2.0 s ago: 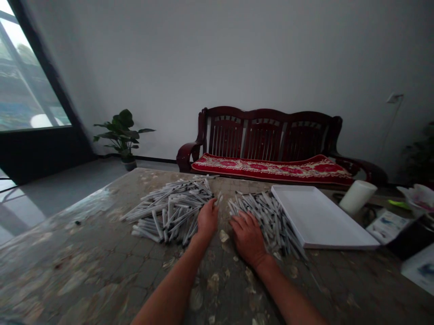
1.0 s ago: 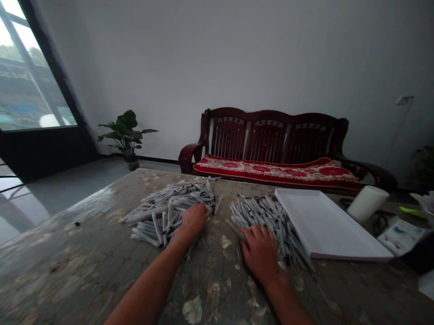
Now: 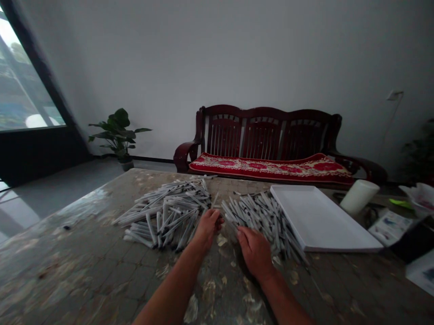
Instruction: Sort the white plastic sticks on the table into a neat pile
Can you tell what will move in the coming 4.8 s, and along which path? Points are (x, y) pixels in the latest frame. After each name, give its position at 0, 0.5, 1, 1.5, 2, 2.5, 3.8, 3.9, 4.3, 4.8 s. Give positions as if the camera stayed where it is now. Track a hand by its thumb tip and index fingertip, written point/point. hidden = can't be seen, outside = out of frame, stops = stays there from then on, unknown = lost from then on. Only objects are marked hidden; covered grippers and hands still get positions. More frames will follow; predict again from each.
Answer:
white plastic stick: (229, 224) (233, 222) (234, 220) (235, 221) (236, 219) (234, 218) (236, 218) (235, 217) (235, 216) (227, 213)
left hand: (223, 207)/(219, 213) (231, 211)/(229, 214) (231, 210)/(229, 213) (232, 211)/(229, 214) (233, 212)/(230, 214) (231, 212)/(228, 215) (232, 213)/(229, 214) (231, 212)/(228, 213) (231, 211)/(227, 212) (228, 209)/(225, 212)
right hand: (240, 232)/(235, 229) (249, 226)/(245, 227) (250, 222)/(248, 225) (251, 221)/(248, 225) (250, 219)/(248, 228) (248, 221)/(246, 218) (251, 217)/(249, 220) (250, 218)/(248, 218) (252, 217)/(248, 216) (256, 218)/(253, 215)

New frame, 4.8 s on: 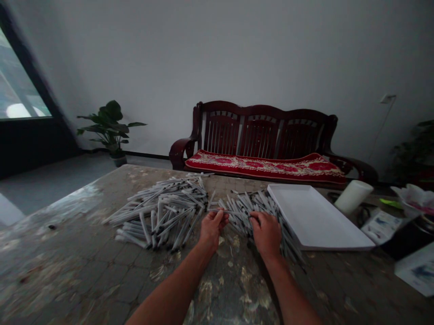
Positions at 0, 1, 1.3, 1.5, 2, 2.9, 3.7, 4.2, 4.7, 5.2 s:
white plastic stick: (224, 212) (204, 208) (212, 210) (205, 207) hidden hidden hidden hidden hidden hidden
white plastic stick: hidden hidden hidden hidden hidden (241, 227) (228, 218) (234, 217) stops
left hand: (226, 209)/(222, 211) (212, 204)/(212, 204) (222, 214)/(222, 208) (211, 213)/(211, 209) (201, 217)/(203, 211) (238, 231)/(239, 231) (217, 205)/(215, 206) (228, 208)/(224, 213) stops
right hand: (253, 217)/(250, 214) (280, 216)/(278, 217) (281, 218)/(280, 218) (251, 225)/(247, 218) (241, 228)/(236, 222) (244, 225)/(245, 238) (246, 222)/(241, 231) (250, 221)/(246, 227) (251, 217)/(248, 223) (251, 219)/(249, 218)

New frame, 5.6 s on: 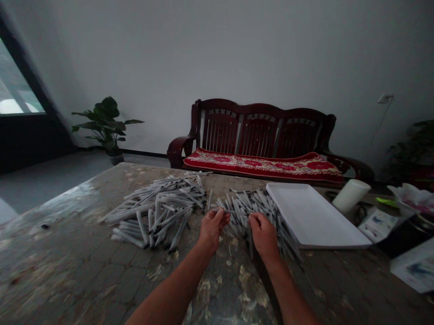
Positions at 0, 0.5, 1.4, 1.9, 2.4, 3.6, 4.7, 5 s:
white plastic stick: (234, 213) (234, 213) (232, 215) (219, 212) (209, 209) hidden hidden hidden
left hand: (226, 207)/(222, 211) (227, 209)/(222, 212) (225, 208)/(221, 215) (222, 206)/(218, 211) (214, 203)/(211, 208) (206, 210)/(206, 209) (231, 213)/(233, 213) (223, 207)/(222, 213)
right hand: (251, 217)/(248, 219) (250, 216)/(249, 213) (248, 218)/(244, 216) (257, 215)/(254, 208) (258, 216)/(253, 216) (237, 231)/(230, 225) (238, 221)/(234, 228) (238, 224)/(235, 227)

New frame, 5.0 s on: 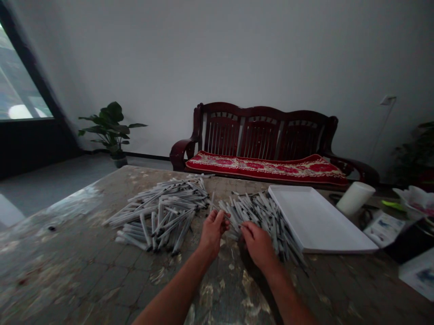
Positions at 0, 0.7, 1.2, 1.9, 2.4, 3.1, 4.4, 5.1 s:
white plastic stick: (231, 220) (240, 221) (236, 218) (234, 219) (234, 219) (234, 219) (230, 216) (205, 208)
left hand: (226, 210)/(225, 215) (233, 224)/(237, 219) (231, 214)/(230, 216) (229, 211)/(227, 217) (229, 212)/(227, 216) (229, 212)/(228, 216) (227, 209)/(224, 216) (211, 203)/(211, 209)
right hand: (241, 227)/(238, 230) (254, 218)/(250, 220) (251, 218)/(247, 220) (246, 223)/(243, 225) (247, 222)/(246, 219) (248, 222)/(247, 220) (248, 222)/(244, 220) (261, 220)/(258, 221)

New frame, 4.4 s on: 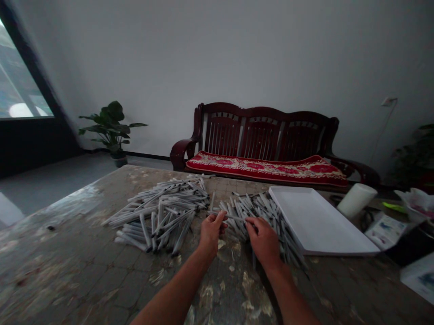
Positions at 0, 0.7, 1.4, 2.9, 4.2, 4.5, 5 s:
white plastic stick: (231, 217) (206, 209) hidden hidden hidden hidden hidden
left hand: (227, 210)/(224, 217) (211, 203)/(212, 210) (211, 209)/(213, 206) (220, 210)/(217, 210) (229, 211)/(225, 218) stops
right hand: (249, 223)/(244, 221) (262, 221)/(258, 222) (227, 243)/(220, 233) (242, 232)/(238, 243) (248, 225)/(244, 226) (249, 225)/(245, 224) (248, 223)/(244, 230)

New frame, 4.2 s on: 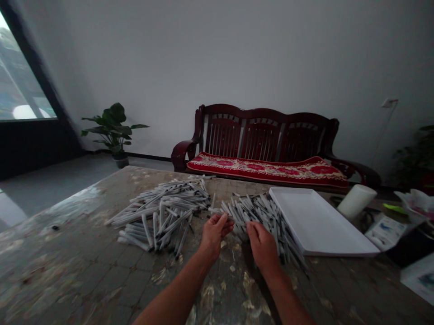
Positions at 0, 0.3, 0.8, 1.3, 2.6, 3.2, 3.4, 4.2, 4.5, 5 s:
white plastic stick: (229, 218) (229, 218) (229, 218) (226, 217) (213, 212) (234, 220) (239, 226) (238, 227) (232, 226) (242, 224)
left hand: (230, 212)/(226, 218) (230, 213)/(226, 219) (230, 212)/(226, 218) (227, 212)/(223, 220) (221, 209)/(217, 215) (232, 225)/(241, 219) (237, 230)/(245, 223) (237, 216)/(238, 220) (227, 211)/(227, 218) (219, 211)/(223, 215)
right hand: (249, 225)/(244, 227) (250, 225)/(245, 224) (248, 224)/(244, 231) (246, 227)/(241, 225) (254, 223)/(253, 224) (260, 223)/(251, 227) (245, 228)/(241, 236) (242, 229)/(237, 236) (240, 229)/(237, 238) (245, 230)/(241, 222)

